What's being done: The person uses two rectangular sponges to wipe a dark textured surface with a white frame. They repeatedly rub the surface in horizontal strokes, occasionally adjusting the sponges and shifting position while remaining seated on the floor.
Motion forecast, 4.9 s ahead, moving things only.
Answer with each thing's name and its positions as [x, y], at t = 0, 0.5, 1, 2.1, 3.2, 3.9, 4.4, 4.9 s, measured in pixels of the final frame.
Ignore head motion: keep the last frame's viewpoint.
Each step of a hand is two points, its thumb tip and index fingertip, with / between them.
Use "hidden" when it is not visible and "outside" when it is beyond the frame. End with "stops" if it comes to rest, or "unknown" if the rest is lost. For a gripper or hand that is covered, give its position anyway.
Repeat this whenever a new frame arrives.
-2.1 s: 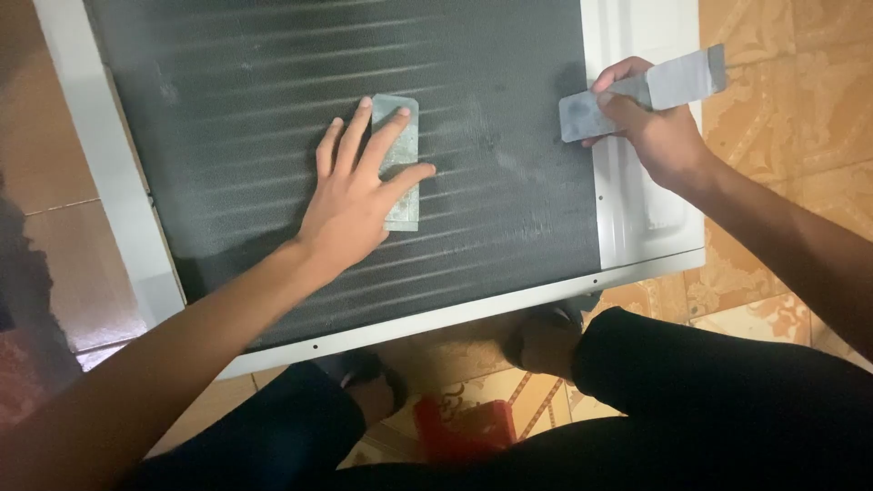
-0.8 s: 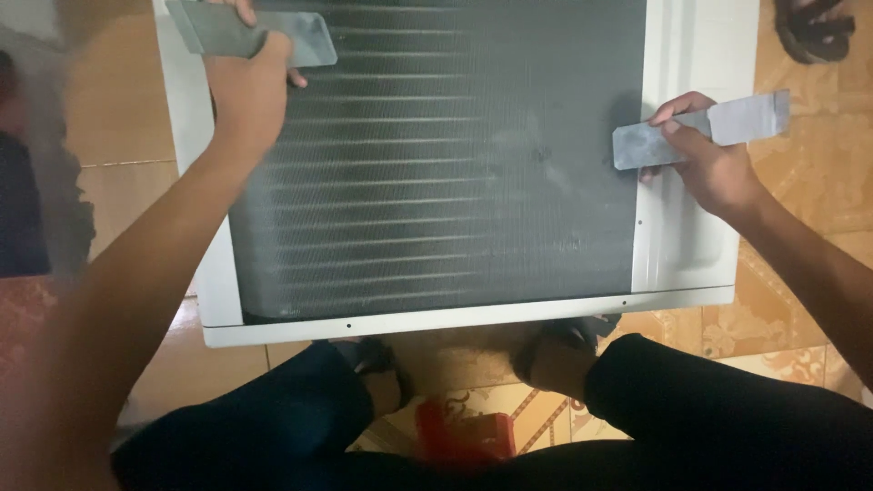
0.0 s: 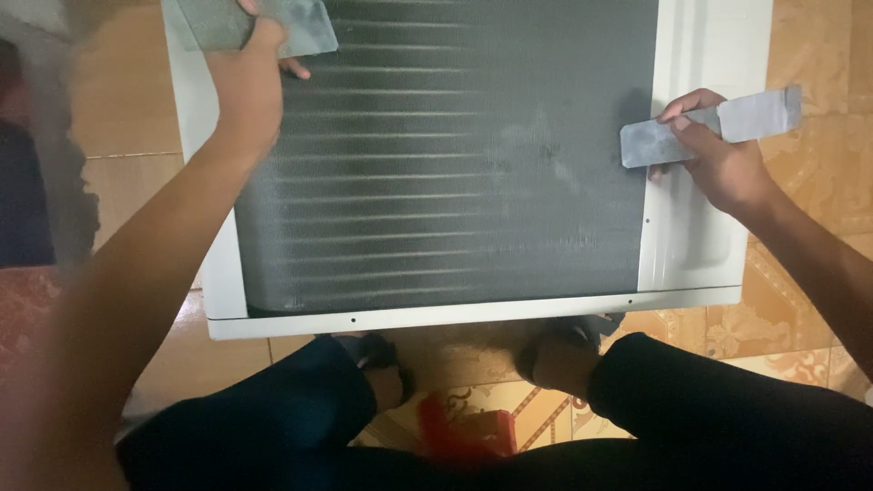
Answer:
greenish-gray rectangular metal plate: [259, 23] [260, 25] [253, 32] outside hidden [354, 306] [475, 312] [471, 312]
bluish-gray long metal plate: [711, 127] [708, 126] [705, 126] [771, 133] hidden hidden [688, 278] [768, 310]
left hand: [272, 23]/outside [277, 31]/[259, 8] [271, 32]/[266, 16] outside [316, 281]/[325, 236] [357, 311]/[408, 244] [501, 308]/[525, 278] [496, 300]/[522, 291]
right hand: [676, 126]/[668, 118] [674, 126]/[665, 116] [672, 126]/[662, 117] [718, 161]/[752, 111] unknown

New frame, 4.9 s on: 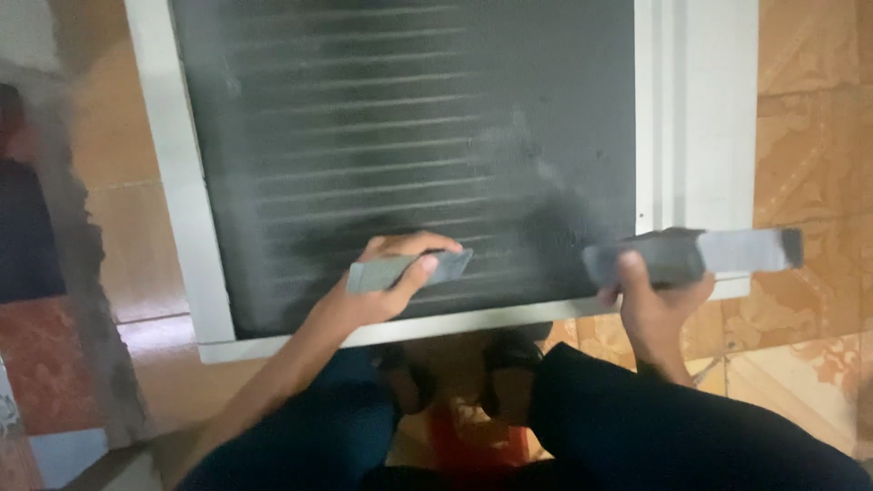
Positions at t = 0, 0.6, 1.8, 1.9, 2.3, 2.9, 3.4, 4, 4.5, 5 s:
bluish-gray long metal plate: [693, 256] [700, 259] [642, 253] [642, 251] [622, 272] [652, 282] [621, 282] stops
right hand: [616, 249]/[653, 238] [671, 233]/[714, 236] [590, 233]/[607, 236] [592, 233]/[609, 237] [575, 236]/[583, 241] [611, 257]/[645, 255] [588, 246]/[605, 246] [588, 247]/[603, 248] stops

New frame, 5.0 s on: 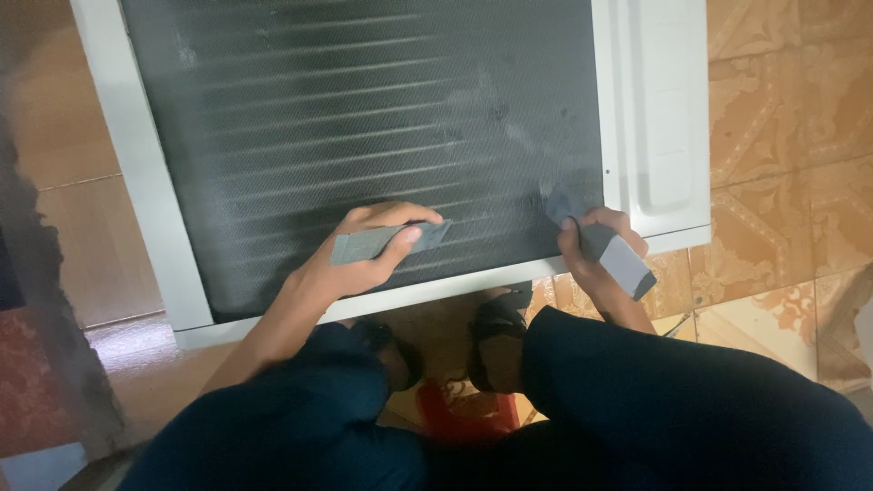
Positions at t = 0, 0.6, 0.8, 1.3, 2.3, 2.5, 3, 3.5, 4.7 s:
bluish-gray long metal plate: [602, 245] [594, 247] [586, 238] [578, 128] outside [625, 53] [601, 65] [594, 68] [592, 78]
right hand: [572, 218]/[588, 213] [562, 217]/[578, 218] [552, 208]/[573, 208] [535, 130]/[563, 105] outside [576, 49]/[616, 14] [545, 62]/[573, 45] [541, 66]/[569, 49] [547, 70]/[562, 62]

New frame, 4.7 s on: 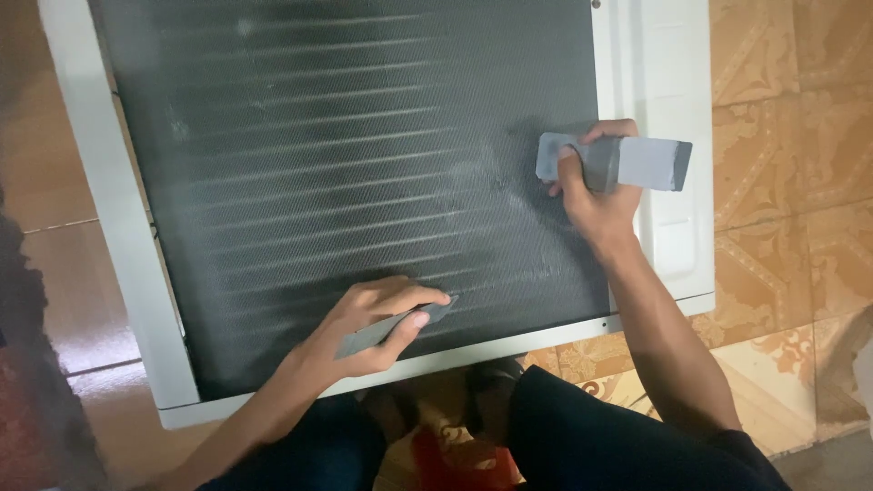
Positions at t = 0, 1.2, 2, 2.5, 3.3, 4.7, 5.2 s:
greenish-gray rectangular metal plate: [396, 326] [392, 330] [395, 330] [395, 328] [349, 293] [348, 284] [340, 283]
bluish-gray long metal plate: [614, 161] [688, 123] [662, 308] [656, 311] [665, 306] [547, 184] [533, 187]
left hand: [422, 312]/[450, 303] [418, 316]/[444, 307] [419, 315]/[451, 304] [423, 313]/[451, 301] [382, 272]/[364, 240] [419, 305]/[389, 244] [393, 271]/[364, 226]
right hand: [567, 147]/[584, 142] [627, 124]/[664, 92] [622, 284]/[616, 282] [606, 287]/[600, 283] [617, 278]/[614, 278] [524, 165]/[507, 175] [505, 166]/[498, 160]

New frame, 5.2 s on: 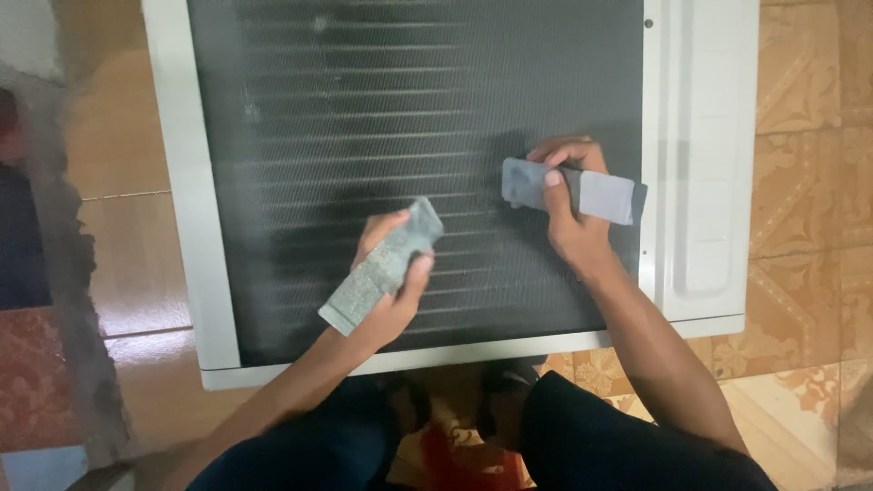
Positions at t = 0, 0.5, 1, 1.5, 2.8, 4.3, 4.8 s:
greenish-gray rectangular metal plate: [382, 266] [262, 123] [247, 88] [258, 83] [287, 97] [271, 96] [273, 96]
bluish-gray long metal plate: [574, 191] [582, 170] stops
left hand: [432, 260]/[410, 215] [313, 129]/[295, 87] [289, 91]/[256, 46] [297, 86]/[261, 40] [317, 96]/[297, 60] [307, 90]/[285, 58] [311, 92]/[285, 56]
right hand: [551, 169]/[542, 164] [560, 150]/[557, 138] [560, 153]/[560, 140] [559, 152]/[559, 138] stops

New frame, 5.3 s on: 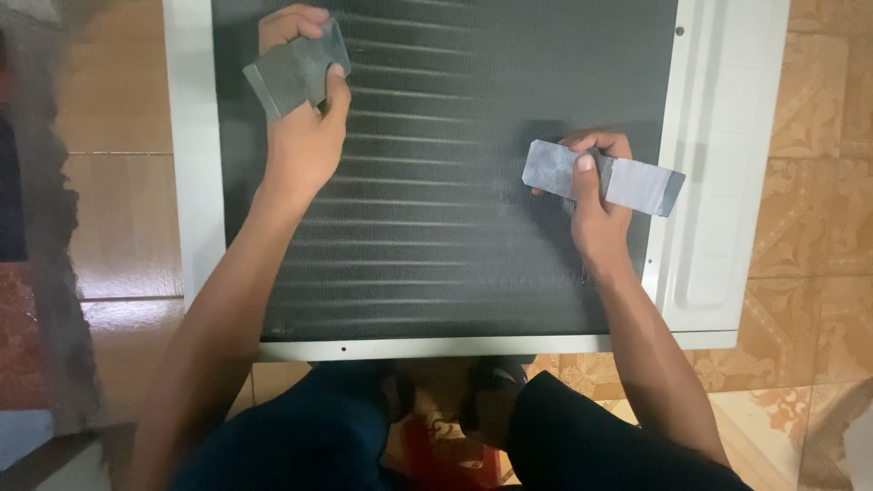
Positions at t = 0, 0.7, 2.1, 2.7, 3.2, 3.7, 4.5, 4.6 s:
greenish-gray rectangular metal plate: [297, 71] [252, 56] [323, 80] [341, 73] [319, 7] [352, 103] [400, 243] [408, 243]
left hand: [336, 70]/[319, 31] [303, 56]/[276, 18] [349, 74]/[338, 44] [362, 63]/[352, 33] [348, 51]/[346, 7] outside [441, 285]/[430, 234] [451, 280]/[437, 231]
right hand: [580, 158]/[578, 146] [579, 158]/[577, 146] [576, 158]/[575, 146] [575, 158]/[574, 147] [573, 156]/[571, 144] [573, 157]/[571, 147] [514, 189]/[564, 129] [515, 188]/[568, 127]

